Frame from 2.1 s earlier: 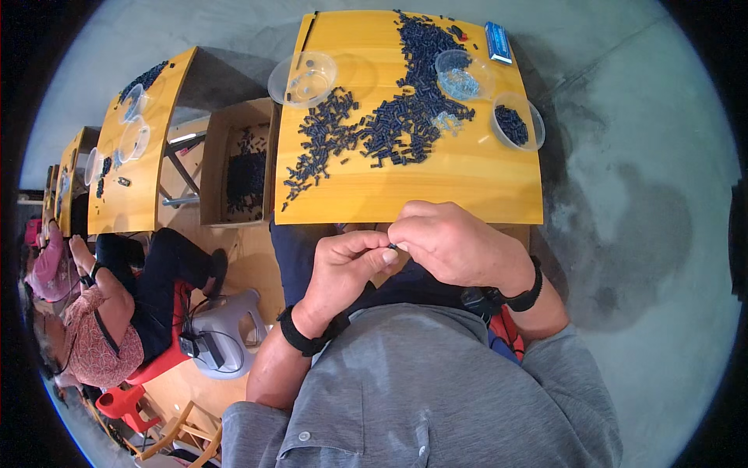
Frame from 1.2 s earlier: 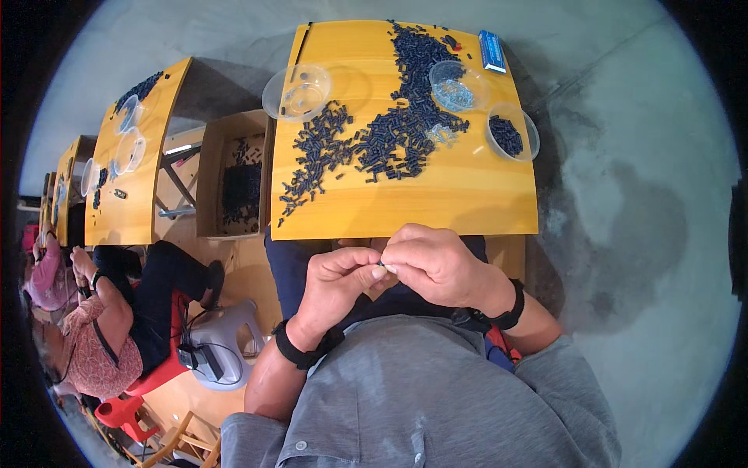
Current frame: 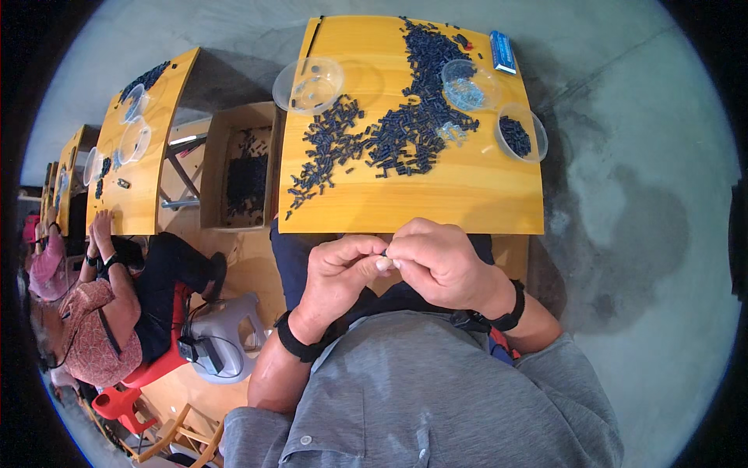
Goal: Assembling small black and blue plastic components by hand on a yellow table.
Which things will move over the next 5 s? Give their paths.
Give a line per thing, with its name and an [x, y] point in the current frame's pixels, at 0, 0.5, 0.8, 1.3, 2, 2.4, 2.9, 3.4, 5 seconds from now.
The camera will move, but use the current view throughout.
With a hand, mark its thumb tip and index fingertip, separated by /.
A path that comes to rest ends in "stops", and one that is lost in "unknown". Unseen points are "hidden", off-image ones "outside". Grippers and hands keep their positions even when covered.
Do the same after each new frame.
small black plastic housing: [385, 254] [394, 264] [394, 268] [391, 260] [389, 254] [381, 250] [377, 251] [371, 248] hidden
left hand: [385, 259]/[390, 253] [393, 270]/[397, 270] [391, 275]/[396, 273] [390, 266]/[392, 263] [388, 261]/[390, 255] [381, 259]/[384, 253] [377, 259]/[380, 253] [369, 257]/[373, 249] unknown
right hand: [399, 259]/[396, 258] [408, 256]/[406, 251] [425, 177]/[425, 175] [419, 171]/[423, 172] [433, 173]/[429, 163] [428, 169]/[425, 164] [425, 169]/[428, 168] [386, 179]/[385, 179] [393, 225]/[383, 233]

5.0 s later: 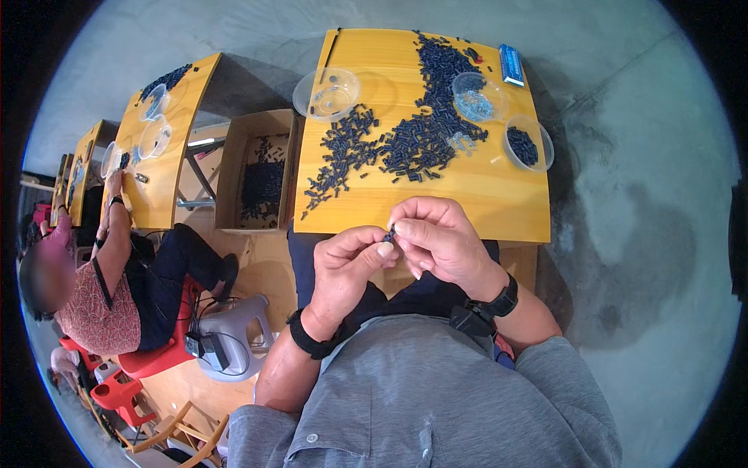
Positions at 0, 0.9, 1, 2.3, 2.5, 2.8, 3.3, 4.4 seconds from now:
small black plastic plug: [393, 230] [398, 232] [398, 232] [402, 226] [402, 229] [407, 242] hidden [407, 236]
right hand: [404, 220]/[394, 228] [407, 226]/[399, 229] [408, 226]/[399, 229] [422, 201]/[410, 227] [422, 199]/[412, 252] [413, 219]/[415, 270] [399, 242]/[422, 279] [415, 216]/[405, 255]

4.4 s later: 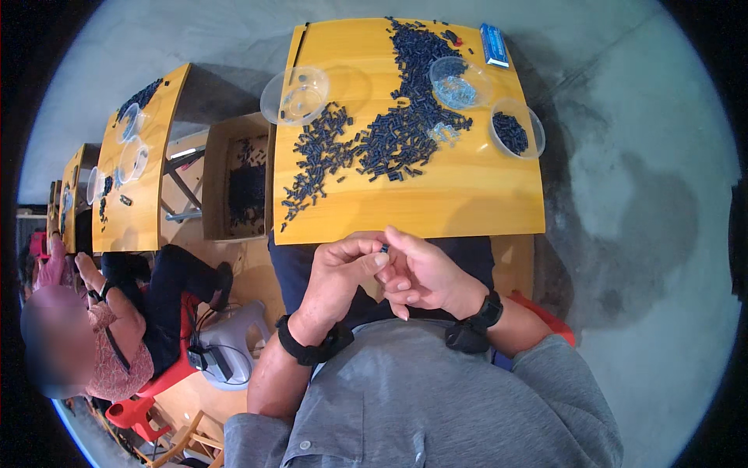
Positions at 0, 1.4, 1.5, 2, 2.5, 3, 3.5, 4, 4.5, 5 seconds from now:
small black plastic housing: hidden [420, 172] [420, 172] [398, 204] [372, 223] [370, 244] [371, 247] [372, 252] [369, 242] [368, 241]
tiny light blue insert: hidden hidden hidden hidden hidden hidden hidden hidden [425, 166] [390, 209]
left hand: [382, 259]/[391, 249] [360, 261]/[360, 256] [361, 258]/[362, 253] [373, 233]/[376, 220] [370, 228]/[377, 221] [368, 248]/[374, 247] [369, 252]/[376, 253] [371, 256]/[375, 254] [369, 248]/[374, 242] [366, 248]/[370, 239]
right hand: [392, 225]/[384, 269] [423, 175]/[427, 172] [423, 175]/[426, 174] [402, 208]/[397, 208] [385, 225]/[379, 228] [442, 156]/[444, 154] [440, 153]/[444, 154] [437, 150]/[440, 150] [430, 166]/[427, 168] [401, 208]/[393, 209]

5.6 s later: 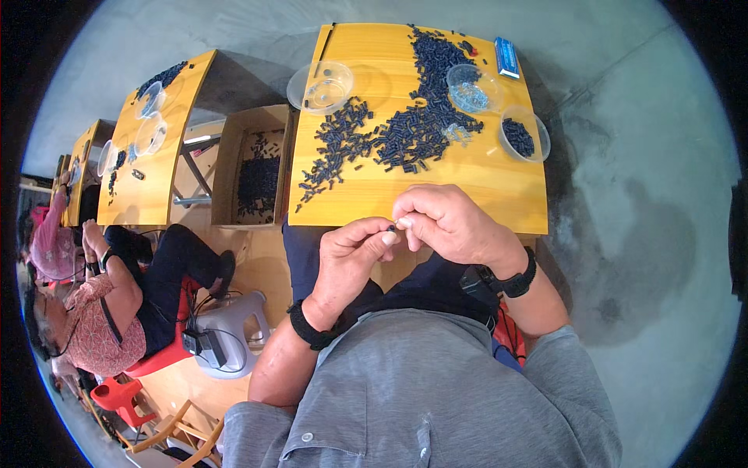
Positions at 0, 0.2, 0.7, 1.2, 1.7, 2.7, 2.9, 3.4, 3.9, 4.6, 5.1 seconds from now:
small black plastic housing: [392, 228] [389, 229] [388, 232] [384, 228] [378, 232] [389, 239] [391, 241] [381, 236] [375, 222] stops
tiny light blue insert: [397, 225] [394, 227] [391, 231] [387, 228] hidden hidden [391, 239] [381, 235] [375, 221] hidden hidden
small black plastic plug: hidden hidden hidden hidden hidden hidden hidden hidden [392, 188] [380, 211] [379, 213]
left hand: [391, 237]/[394, 228] [389, 238]/[393, 229] [388, 241]/[391, 231] [383, 237]/[387, 227] [379, 237]/[384, 229] [393, 252]/[399, 247] [388, 247]/[393, 239] [376, 244]/[381, 237] [373, 229]/[380, 223] stops
right hand: [409, 217]/[403, 222] [407, 224]/[402, 229] [402, 232]/[401, 231] [400, 230]/[395, 227] [388, 231]/[386, 228] [408, 248]/[404, 245] [402, 182]/[400, 181] [391, 173]/[393, 171] [396, 180]/[393, 188] [389, 208]/[377, 206] [387, 208]/[377, 211]

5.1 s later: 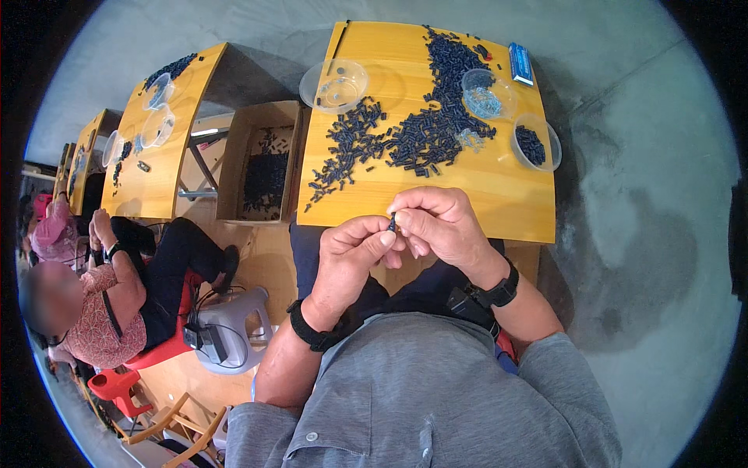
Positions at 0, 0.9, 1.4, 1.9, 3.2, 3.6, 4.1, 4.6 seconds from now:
left hand: [387, 235]/[396, 227] [391, 237]/[402, 234] [393, 233]/[405, 226] [399, 238]/[411, 232] [417, 258]/[428, 248] [411, 265]/[423, 259] [413, 257]/[424, 253] [421, 245]/[428, 239]
right hand: [402, 214]/[391, 217] [406, 222]/[395, 226] [406, 219]/[395, 220] [414, 226]/[402, 227] [402, 233]/[418, 272] [398, 245]/[412, 278] [411, 230]/[418, 271] [430, 215]/[423, 257]

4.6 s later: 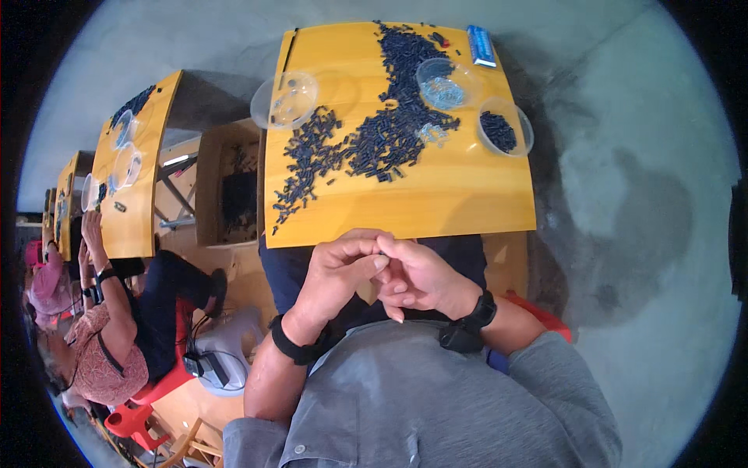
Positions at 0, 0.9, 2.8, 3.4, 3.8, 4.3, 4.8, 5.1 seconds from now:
tiny light blue insert: hidden hidden hidden hidden hidden [409, 167] [373, 209] [363, 232]
left hand: [381, 261]/[388, 253] [355, 265]/[355, 257] [348, 248]/[355, 245] [351, 256]/[355, 253] [353, 257]/[357, 253] [350, 248]/[356, 244] [353, 248]/[357, 239] [355, 250]/[361, 240]
right hand: [387, 229]/[384, 273] [416, 180]/[418, 180] [440, 161]/[437, 157] [437, 157]/[436, 148] [430, 159]/[431, 157] [412, 169]/[411, 171] [382, 210]/[375, 208] [377, 229]/[367, 230]

